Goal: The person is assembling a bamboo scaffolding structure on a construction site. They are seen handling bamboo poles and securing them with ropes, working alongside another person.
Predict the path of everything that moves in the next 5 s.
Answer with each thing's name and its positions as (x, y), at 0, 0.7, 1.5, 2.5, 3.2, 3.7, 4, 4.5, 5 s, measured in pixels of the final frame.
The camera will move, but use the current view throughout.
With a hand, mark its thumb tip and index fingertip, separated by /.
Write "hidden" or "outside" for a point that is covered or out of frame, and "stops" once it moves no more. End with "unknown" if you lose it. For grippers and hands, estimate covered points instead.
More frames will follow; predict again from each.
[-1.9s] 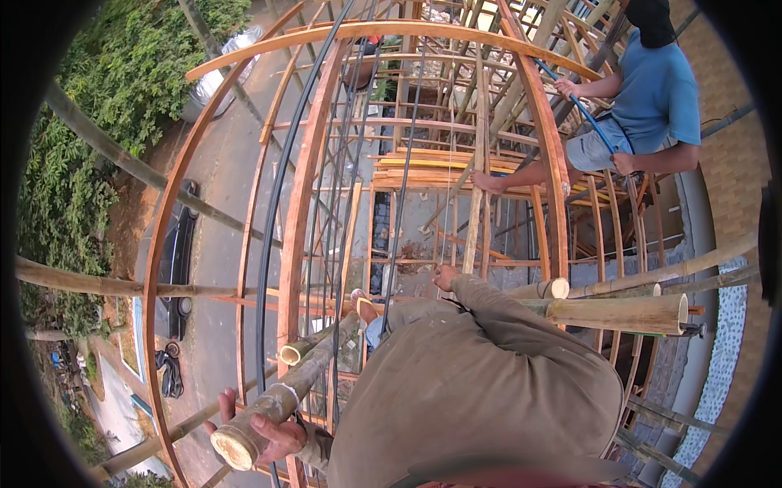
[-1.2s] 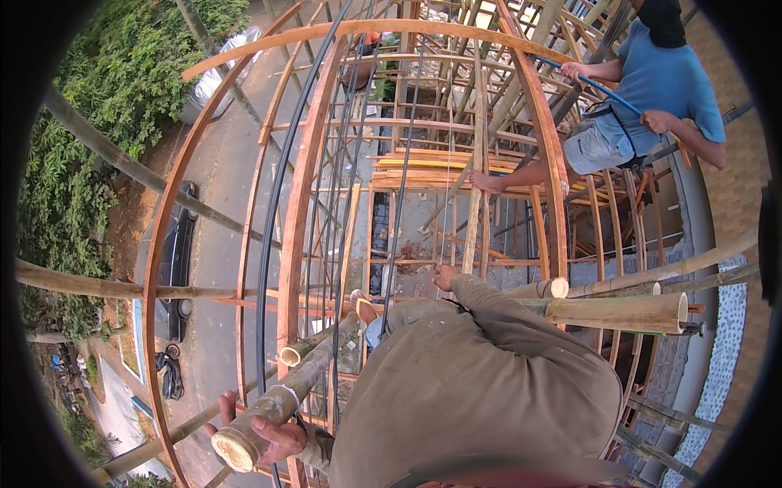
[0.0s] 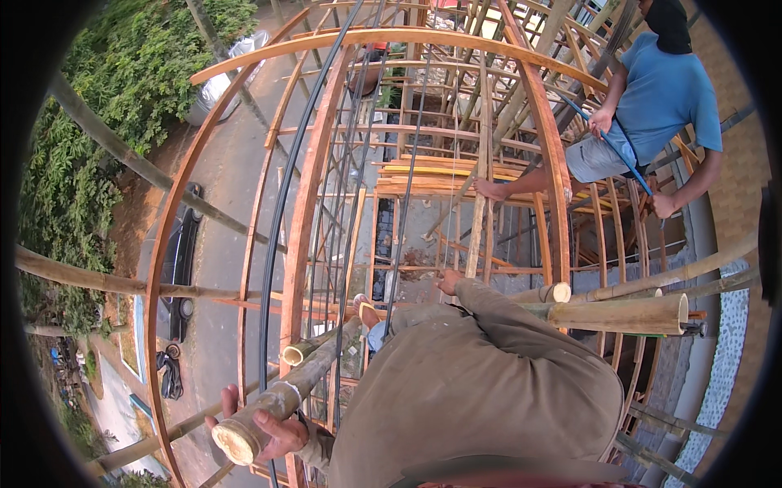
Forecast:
left hand: (251, 408)/(204, 418) (250, 407)/(204, 416) (251, 408)/(205, 418) (254, 410)/(222, 405) (257, 418)/(222, 411) (255, 420)/(213, 420) (252, 420)/(209, 423) (255, 416)/(216, 414) (255, 413)/(227, 407)

